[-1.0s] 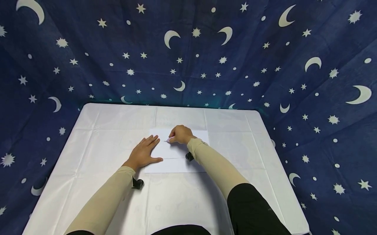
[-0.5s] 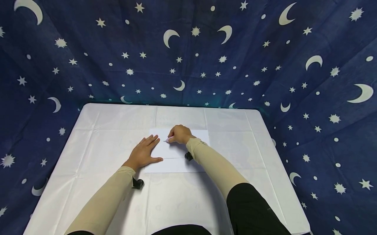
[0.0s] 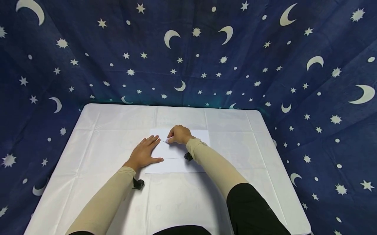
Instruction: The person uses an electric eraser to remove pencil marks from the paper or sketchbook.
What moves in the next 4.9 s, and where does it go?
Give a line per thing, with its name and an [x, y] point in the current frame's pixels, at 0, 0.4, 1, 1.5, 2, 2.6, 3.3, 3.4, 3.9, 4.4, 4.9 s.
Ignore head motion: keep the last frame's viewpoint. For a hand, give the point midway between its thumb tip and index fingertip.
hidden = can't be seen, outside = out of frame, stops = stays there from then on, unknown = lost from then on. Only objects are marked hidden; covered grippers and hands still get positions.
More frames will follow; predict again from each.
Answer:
small pale pink electric eraser: [170, 139] [170, 139] [169, 139] [169, 139] [172, 138] [171, 139] [170, 139] [171, 139] [170, 139] [169, 139] [191, 131]
right hand: [169, 141] [170, 141] [169, 141] [169, 140] [172, 140] [170, 140] [170, 140] [170, 140] [170, 140] [168, 140] [191, 132]

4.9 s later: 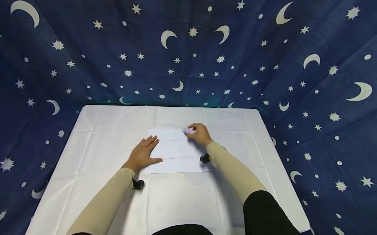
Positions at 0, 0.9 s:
small pale pink electric eraser: [189, 131] [219, 140]
right hand: [189, 132] [220, 141]

